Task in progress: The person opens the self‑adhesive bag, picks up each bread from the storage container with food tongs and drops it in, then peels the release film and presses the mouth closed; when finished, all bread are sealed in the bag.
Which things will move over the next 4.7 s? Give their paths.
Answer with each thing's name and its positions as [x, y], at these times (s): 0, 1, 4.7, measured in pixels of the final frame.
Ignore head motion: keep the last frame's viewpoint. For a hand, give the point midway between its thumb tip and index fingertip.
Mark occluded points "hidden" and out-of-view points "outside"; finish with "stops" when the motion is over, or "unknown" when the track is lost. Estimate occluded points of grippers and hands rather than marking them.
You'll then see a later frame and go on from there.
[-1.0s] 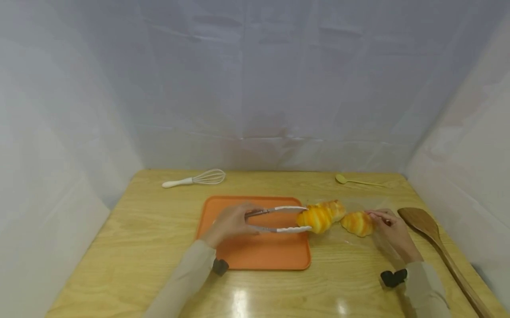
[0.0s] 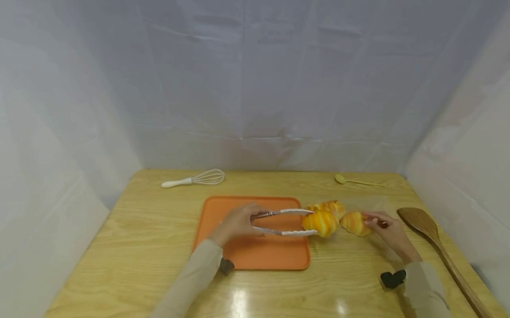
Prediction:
white-tipped metal tongs: [280, 223] [290, 224] [123, 242]
large striped croissant: [320, 223] [333, 226] [346, 237]
left hand: [261, 221] [272, 221] [117, 242]

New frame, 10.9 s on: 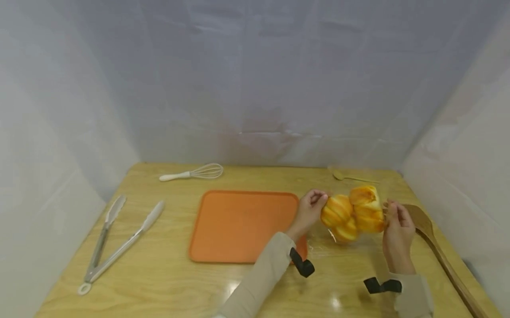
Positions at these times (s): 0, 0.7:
small croissant: [345, 231] [354, 223]
rectangular golden bread roll: [367, 208] [374, 200]
clear self-adhesive plastic bag: [354, 213] [361, 205]
right hand: [378, 199] [389, 203]

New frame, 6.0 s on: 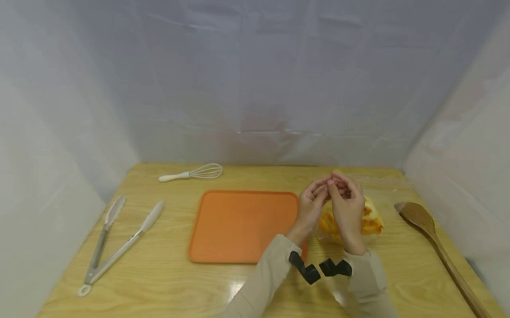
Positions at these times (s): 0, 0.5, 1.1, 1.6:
clear self-adhesive plastic bag: [363, 212] [364, 212] [367, 213] [351, 216]

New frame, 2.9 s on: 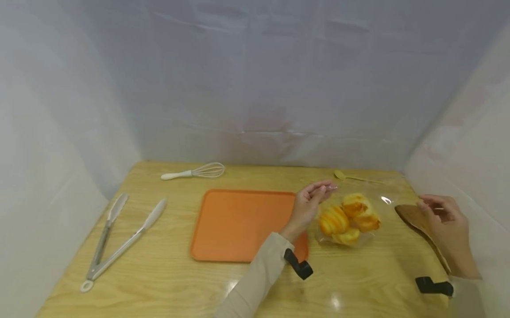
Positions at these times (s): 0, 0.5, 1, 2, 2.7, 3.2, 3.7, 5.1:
thin clear release film strip: [387, 201] [384, 199] [396, 198] [420, 228] [402, 242] [390, 252] hidden hidden
right hand: [404, 200] [353, 207] [396, 205] [474, 232] unknown

